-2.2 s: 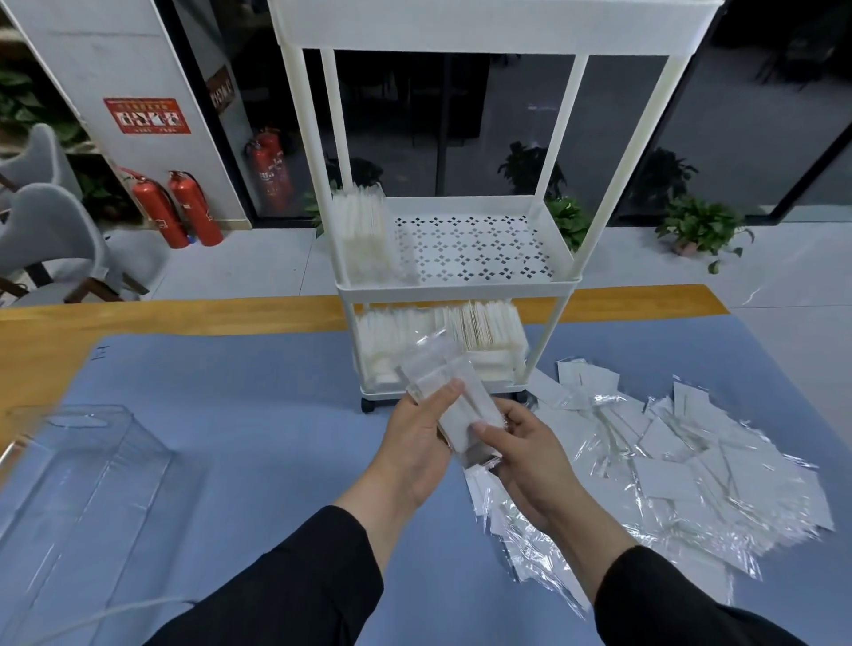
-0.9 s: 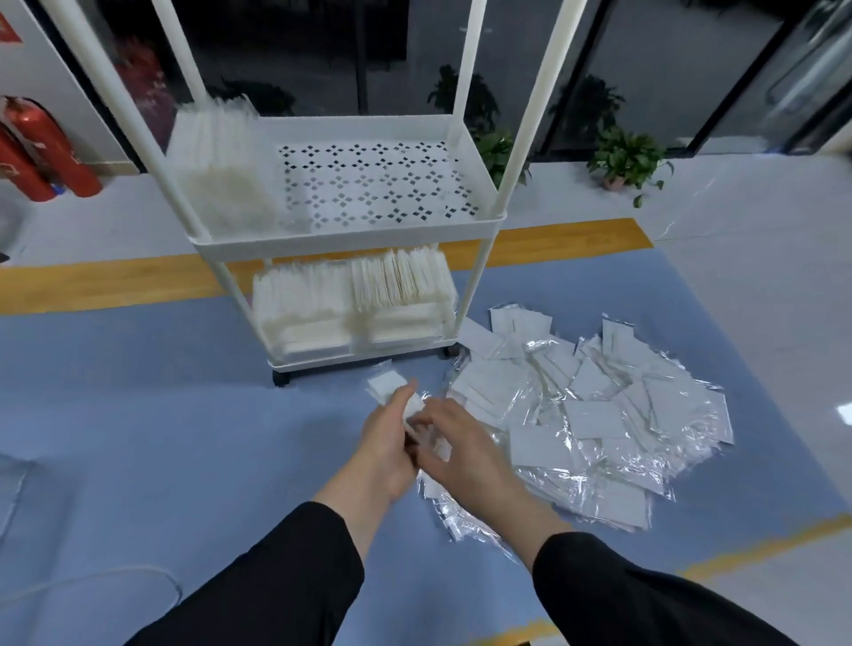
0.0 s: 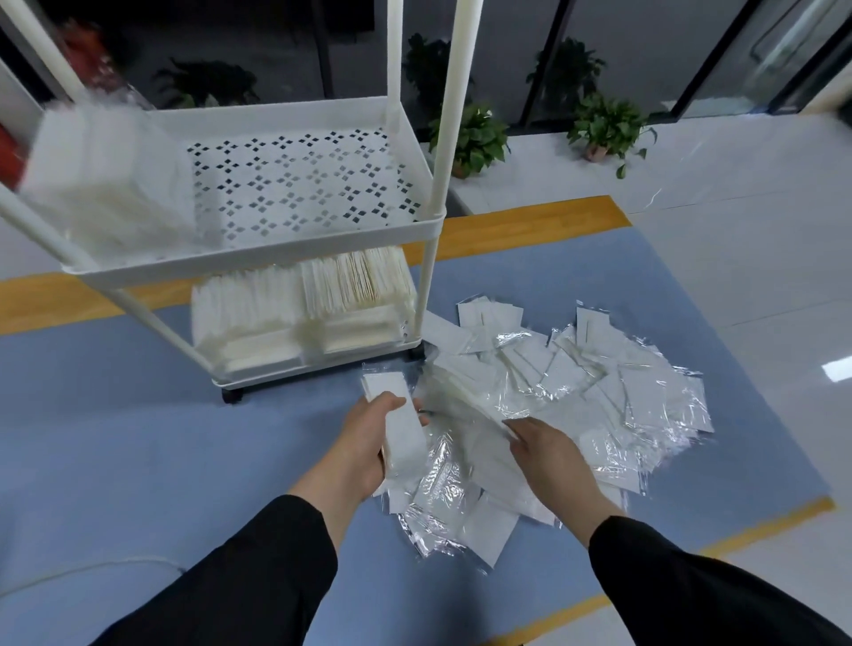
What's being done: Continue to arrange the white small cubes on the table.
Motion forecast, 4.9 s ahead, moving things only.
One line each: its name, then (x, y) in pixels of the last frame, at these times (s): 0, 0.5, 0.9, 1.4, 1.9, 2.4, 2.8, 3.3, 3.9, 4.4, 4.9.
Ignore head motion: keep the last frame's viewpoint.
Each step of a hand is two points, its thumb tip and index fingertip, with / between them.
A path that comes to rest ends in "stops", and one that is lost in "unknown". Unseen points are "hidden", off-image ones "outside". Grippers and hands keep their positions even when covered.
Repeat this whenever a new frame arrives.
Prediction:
stack of white plastic-wrapped packets: (398, 433) (422, 425) (445, 430) (452, 413) (440, 413) (452, 404) (433, 405) (406, 425) (312, 454) (339, 442) (315, 436)
handful of white plastic-wrapped packets: (477, 406) (539, 399) (502, 406) (479, 382) (520, 358) (493, 369) (475, 375) (414, 380) (380, 376) (381, 356) hidden
left hand: (402, 406)/(409, 404) (429, 400)/(430, 402) (444, 366)/(445, 386) (449, 377)/(450, 378) (434, 379)/(432, 379) (450, 373)/(465, 378) (427, 368)/(433, 365) (416, 402)/(417, 389) (315, 431)/(314, 428) (344, 424)/(348, 416) (263, 430)/(323, 399)
right hand: (518, 442)/(504, 429) (570, 400)/(566, 400) (524, 396)/(516, 393) (500, 396)/(496, 401) (565, 342)/(556, 342) (515, 380)/(508, 384) (504, 368)/(499, 371) (445, 360)/(430, 365) (401, 343)/(394, 351) (408, 356)/(400, 366) (340, 418)/(345, 423)

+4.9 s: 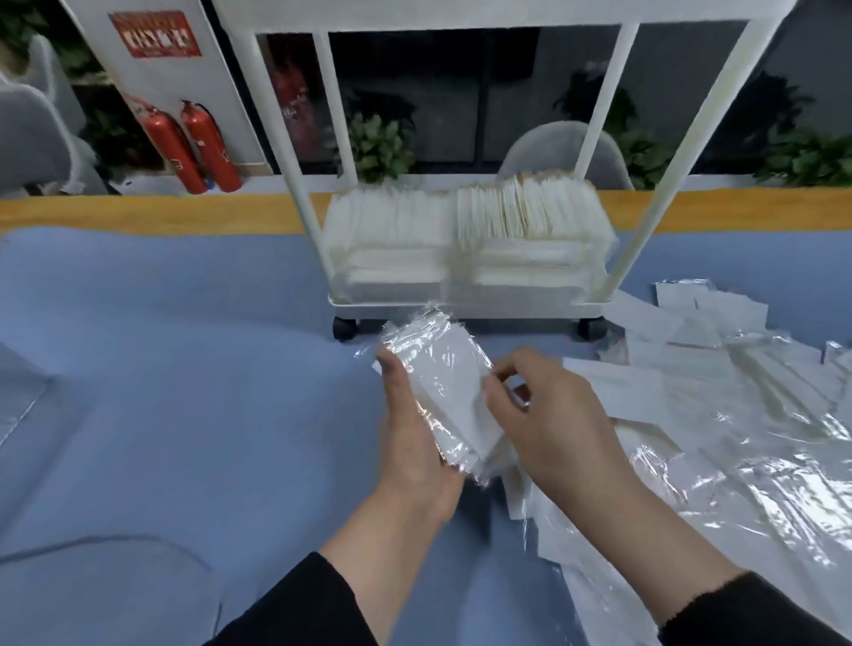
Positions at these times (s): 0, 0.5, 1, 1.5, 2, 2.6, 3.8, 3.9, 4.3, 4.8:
stack of white plastic-wrapped packets: (446, 393) (428, 481) (388, 517) (418, 521) (492, 515) (554, 521) (548, 524) (549, 531) (534, 507) (544, 502)
left hand: (382, 351)/(459, 353) (425, 458)/(441, 402) (339, 457)/(354, 479) (362, 451)/(386, 470) (476, 519)/(471, 442) (591, 538)/(566, 478) (543, 477)/(562, 464) (532, 473)/(561, 468) (574, 506)/(538, 467) (573, 515)/(547, 463)
right hand: (488, 374)/(492, 386) (453, 521)/(468, 476) (409, 535)/(405, 486) (430, 531)/(435, 488) (533, 559)/(550, 522) (845, 573)/outside (624, 543)/(614, 540) (605, 543)/(591, 529) (691, 578)/(783, 532) (718, 613)/(757, 531)

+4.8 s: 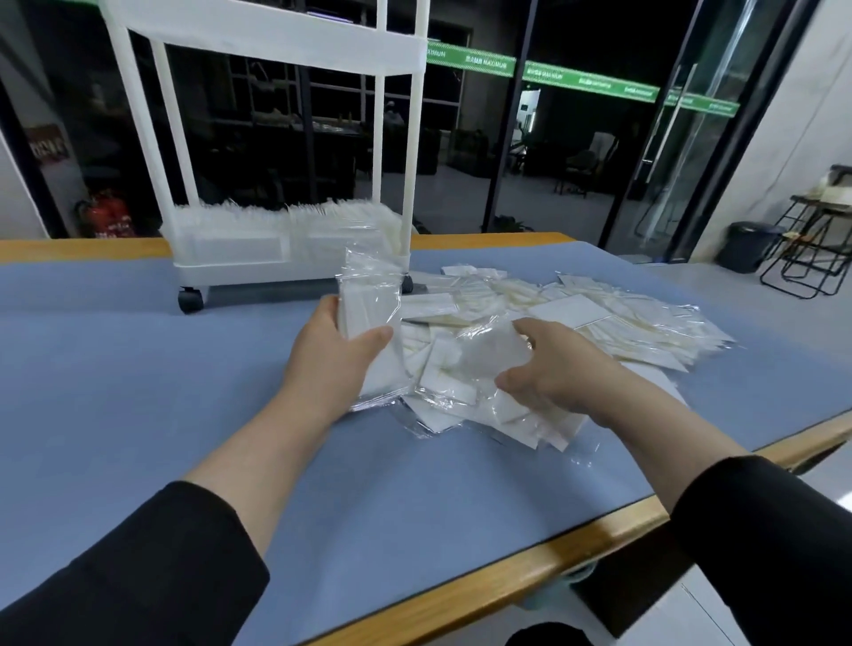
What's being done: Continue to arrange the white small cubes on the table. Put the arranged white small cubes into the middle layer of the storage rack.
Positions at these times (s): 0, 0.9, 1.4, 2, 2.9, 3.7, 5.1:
stack of white plastic-wrapped packets: (373, 329) (188, 318) (178, 324) (201, 328) (201, 298) (243, 371) outside
handful of white plastic-wrapped packets: (495, 357) (216, 312) (270, 292) (245, 306) hidden hidden hidden
left hand: (391, 324)/(369, 301) (207, 293)/(209, 285) (142, 276)/(164, 319) (141, 279)/(180, 315) (164, 255)/(195, 275) (191, 314)/(205, 314) outside
right hand: (497, 374)/(506, 329) (227, 304)/(201, 272) (276, 294)/(266, 253) (257, 307)/(245, 264) (201, 328)/(209, 283) (246, 376)/(244, 321) outside

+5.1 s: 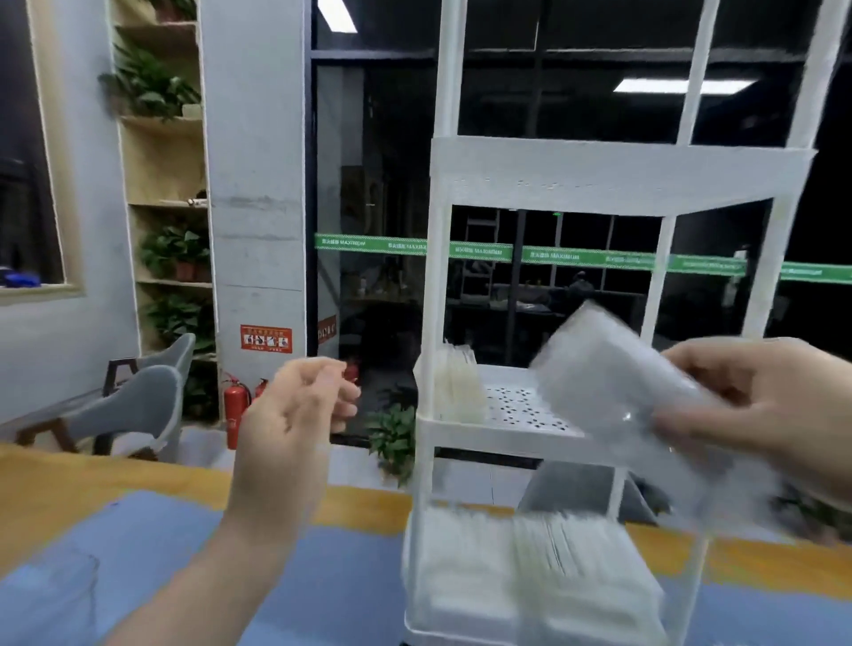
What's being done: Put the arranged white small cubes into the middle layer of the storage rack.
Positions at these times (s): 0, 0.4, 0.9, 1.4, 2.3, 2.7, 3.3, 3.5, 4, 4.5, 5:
stack of white plastic-wrapped packets: (646, 416) (536, 350) (497, 385) (483, 388) (494, 392) (478, 395) (482, 385) (489, 383) stops
left hand: (330, 362)/(352, 374) (407, 322)/(403, 322) (422, 350)/(419, 347) (432, 349)/(435, 347) (422, 343)/(420, 345) (430, 355)/(432, 356) (410, 337)/(415, 343) (378, 328)/(382, 356) (564, 640)/outside outside outside
right hand: (634, 430)/(624, 390) (539, 348)/(564, 346) (491, 365)/(518, 359) (505, 358)/(498, 377) (533, 348)/(543, 368) (497, 361)/(506, 385) (521, 356)/(524, 375) (531, 349)/(525, 366) outside outside outside

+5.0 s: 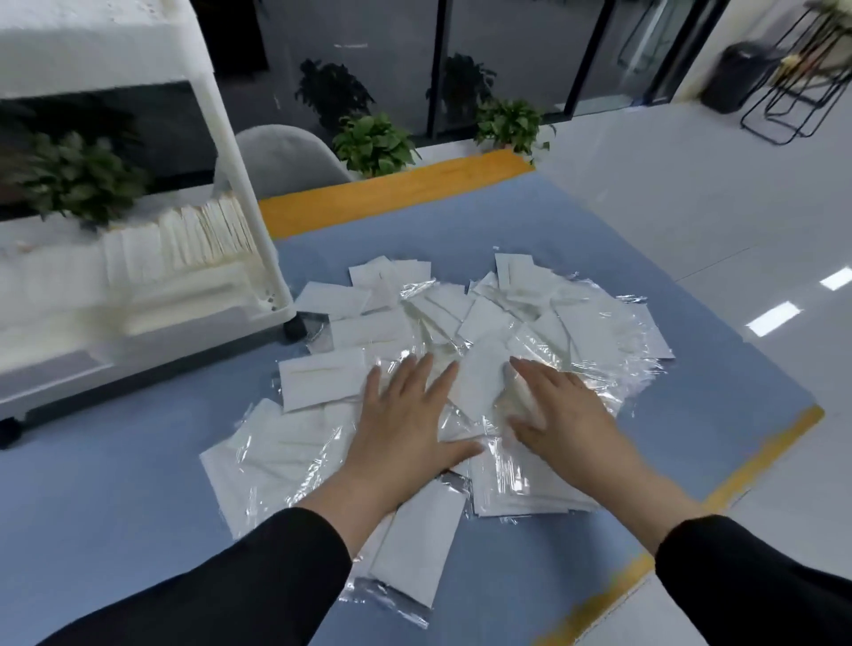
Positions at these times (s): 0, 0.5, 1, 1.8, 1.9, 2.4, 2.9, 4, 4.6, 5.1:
second stack of white plastic-wrapped packets: (477, 386) (493, 394) (160, 516) (63, 502) (68, 515) (138, 531) (155, 527) (176, 522) (161, 515) (164, 525)
handful of white plastic-wrapped packets: hidden hidden hidden hidden hidden hidden hidden hidden (328, 557) (326, 524)
left hand: (484, 443)/(452, 355) (472, 408)/(467, 390) (21, 526)/(63, 508) outside/(8, 516) outside/(20, 510) (119, 523)/(114, 514) (118, 517)/(125, 539) (154, 529)/(154, 527) (133, 537)/(130, 540) (137, 546)/(124, 537)
right hand: (506, 427)/(511, 362) (537, 382)/(524, 350) (186, 525)/(178, 466) (206, 466)/(194, 441) (210, 454)/(194, 474) (154, 516)/(167, 495) (173, 511)/(138, 488) (186, 510)/(180, 453) (287, 555)/(296, 472) (328, 539)/(322, 493)

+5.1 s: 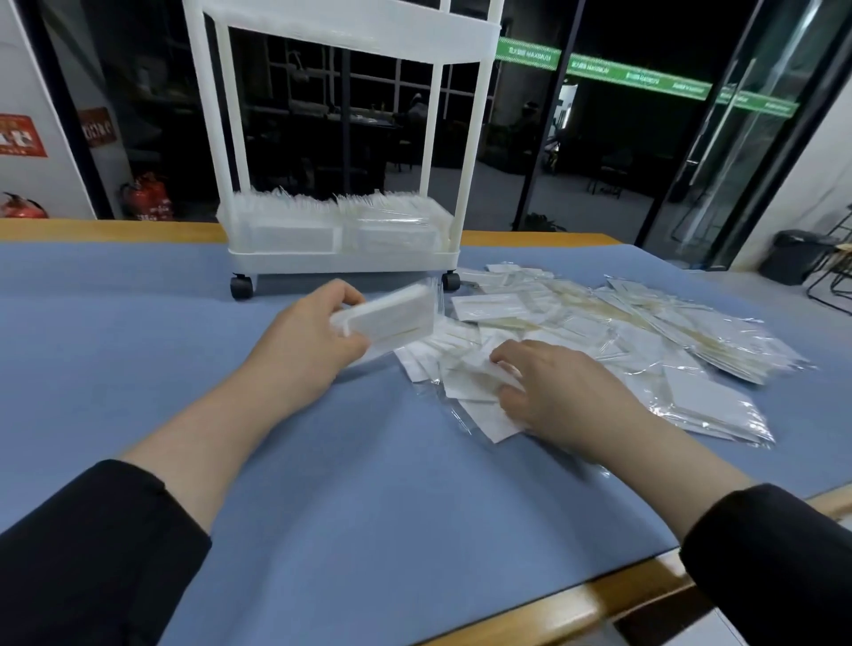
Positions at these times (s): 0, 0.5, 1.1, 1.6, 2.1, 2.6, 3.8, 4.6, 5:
second stack of white plastic-wrapped packets: (389, 320) (361, 290) (370, 311) (359, 353) (358, 342) (383, 346) (394, 336) (463, 272) (390, 299)
handful of white plastic-wrapped packets: (499, 376) (481, 299) hidden hidden hidden hidden hidden hidden hidden
left hand: (363, 333)/(364, 313) (346, 306)/(346, 286) (364, 311)/(359, 296) (371, 352)/(353, 347) (340, 349)/(341, 337) (380, 350)/(366, 319) (364, 346)/(368, 327) (438, 290)/(436, 261) (371, 311)/(359, 273)
right hand: (502, 385)/(493, 358) (510, 291)/(500, 289) (398, 320)/(435, 254) (412, 313)/(403, 315) (419, 324)/(396, 320) (386, 346)/(411, 287) (561, 341)/(561, 307) (511, 322)/(499, 300) (530, 279)/(523, 289)

